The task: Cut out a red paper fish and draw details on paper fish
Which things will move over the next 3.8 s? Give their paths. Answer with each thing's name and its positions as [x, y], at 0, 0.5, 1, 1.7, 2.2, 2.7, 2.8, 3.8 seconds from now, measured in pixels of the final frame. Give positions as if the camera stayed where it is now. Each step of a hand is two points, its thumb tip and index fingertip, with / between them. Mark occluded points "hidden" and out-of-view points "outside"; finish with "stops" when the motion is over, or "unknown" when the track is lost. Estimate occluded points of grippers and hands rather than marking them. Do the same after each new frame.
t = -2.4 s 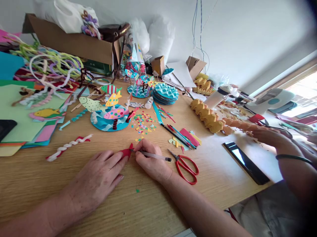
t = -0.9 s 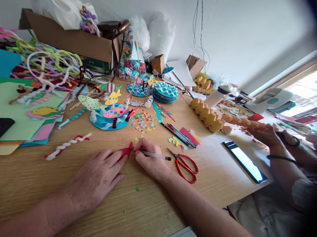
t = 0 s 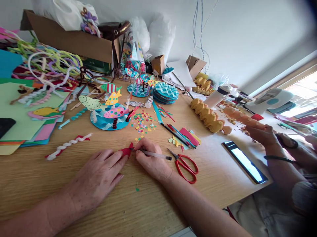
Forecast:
clear pen with black ends: [153, 155] [154, 154] [165, 149] [149, 151] [144, 154] [149, 153] [150, 153] [145, 156]
red paper fish: [126, 151] [127, 151] [129, 153] [126, 181] [123, 188] hidden hidden [88, 181]
left hand: [120, 169]/[129, 158] [122, 168]/[130, 158] [120, 168]/[129, 157] [115, 161]/[113, 155] [111, 155]/[114, 152] [107, 152]/[119, 142] [106, 151]/[119, 141] [97, 144]/[106, 137]
right hand: [138, 153]/[136, 152] [139, 153]/[138, 153] [149, 146]/[148, 145] [135, 151]/[135, 143] [136, 151]/[133, 147] [134, 152]/[132, 148] [135, 152]/[133, 147] [135, 150]/[130, 149]

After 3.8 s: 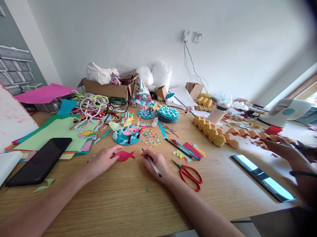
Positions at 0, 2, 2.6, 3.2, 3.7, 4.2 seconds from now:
yellow paper fish: [87, 133] hidden [111, 138] [126, 159] [129, 170] [129, 170]
right hand: [145, 158]/[141, 158] [146, 159]/[138, 158] [148, 155]/[140, 154] [148, 155]/[141, 152] [148, 158]/[138, 158] [155, 161]/[144, 155]

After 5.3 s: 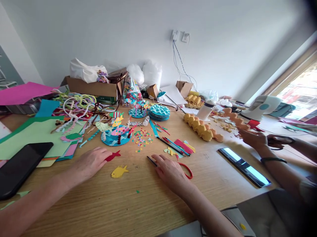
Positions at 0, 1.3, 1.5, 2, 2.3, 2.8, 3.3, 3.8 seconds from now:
clear pen with black ends: [153, 162] [156, 158] [153, 158] [134, 161] [131, 163] [140, 161] [119, 153] [117, 152]
red paper fish: [112, 156] [105, 156] [105, 156] [105, 156] [105, 156] [105, 156] [114, 156] [113, 155]
yellow paper fish: [119, 172] [119, 172] [119, 172] [120, 173] [119, 172] [110, 158] stops
left hand: [107, 159]/[114, 157] [102, 171]/[109, 168] [91, 154]/[95, 153] [114, 180]/[123, 172] [113, 177]/[119, 174] [91, 162]/[100, 159] [104, 158]/[112, 156] [103, 157]/[109, 156]
right hand: [159, 168]/[151, 158] [164, 164]/[157, 156] [159, 164]/[153, 160] [130, 170]/[125, 165] [131, 173]/[124, 167] [142, 169]/[135, 168] [120, 160]/[117, 162] [117, 160]/[116, 161]

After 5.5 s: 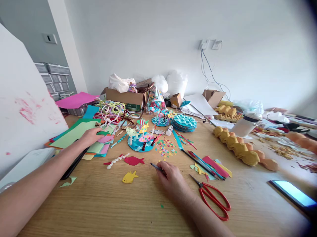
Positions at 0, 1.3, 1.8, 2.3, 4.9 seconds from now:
green paper fish: [102, 133] [115, 173] stops
left hand: [106, 133]/[104, 130] [105, 141]/[104, 138] [108, 139]/[108, 135] [104, 136]/[102, 133] [104, 134]/[102, 134]

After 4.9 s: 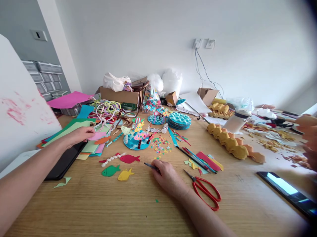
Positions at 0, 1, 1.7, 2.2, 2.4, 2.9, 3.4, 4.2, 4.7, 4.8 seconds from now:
clear pen with black ends: [152, 167] [152, 167] [152, 167] [152, 167] [152, 168] [152, 168] [155, 158] [172, 170] [173, 188] [176, 186]
pink paper fish: [97, 136] [101, 182] stops
orange paper fish: [103, 140] [103, 140] [104, 139] [97, 135] [96, 135] [94, 132] [126, 157] [147, 177] [147, 175] [147, 174]
left hand: [99, 133]/[98, 133] [96, 163]/[97, 164] [103, 141]/[102, 138] [99, 138]/[99, 136] [98, 137]/[97, 136] [96, 135]/[94, 133] [120, 161]/[125, 156] [133, 179]/[138, 184] [133, 195]/[143, 185] [135, 196]/[145, 185]
right hand: [155, 170]/[151, 172] [155, 170]/[150, 172] [155, 170]/[151, 173] [155, 170]/[151, 173] [154, 170]/[151, 173] [155, 171]/[151, 173] [155, 160]/[154, 166] [165, 160]/[160, 159] [159, 177]/[163, 174] [160, 176]/[164, 176]

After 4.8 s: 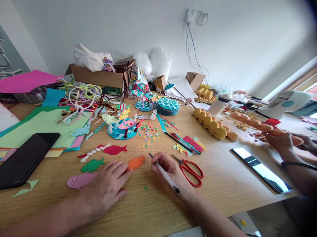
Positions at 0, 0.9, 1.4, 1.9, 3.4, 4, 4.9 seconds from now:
clear pen with black ends: [165, 174] [159, 176] [157, 177] [159, 168] [154, 176] stops
right hand: [149, 167]/[152, 164] [145, 169]/[142, 169] [144, 171]/[139, 169] [145, 166]/[142, 166] [141, 170]/[138, 170] stops

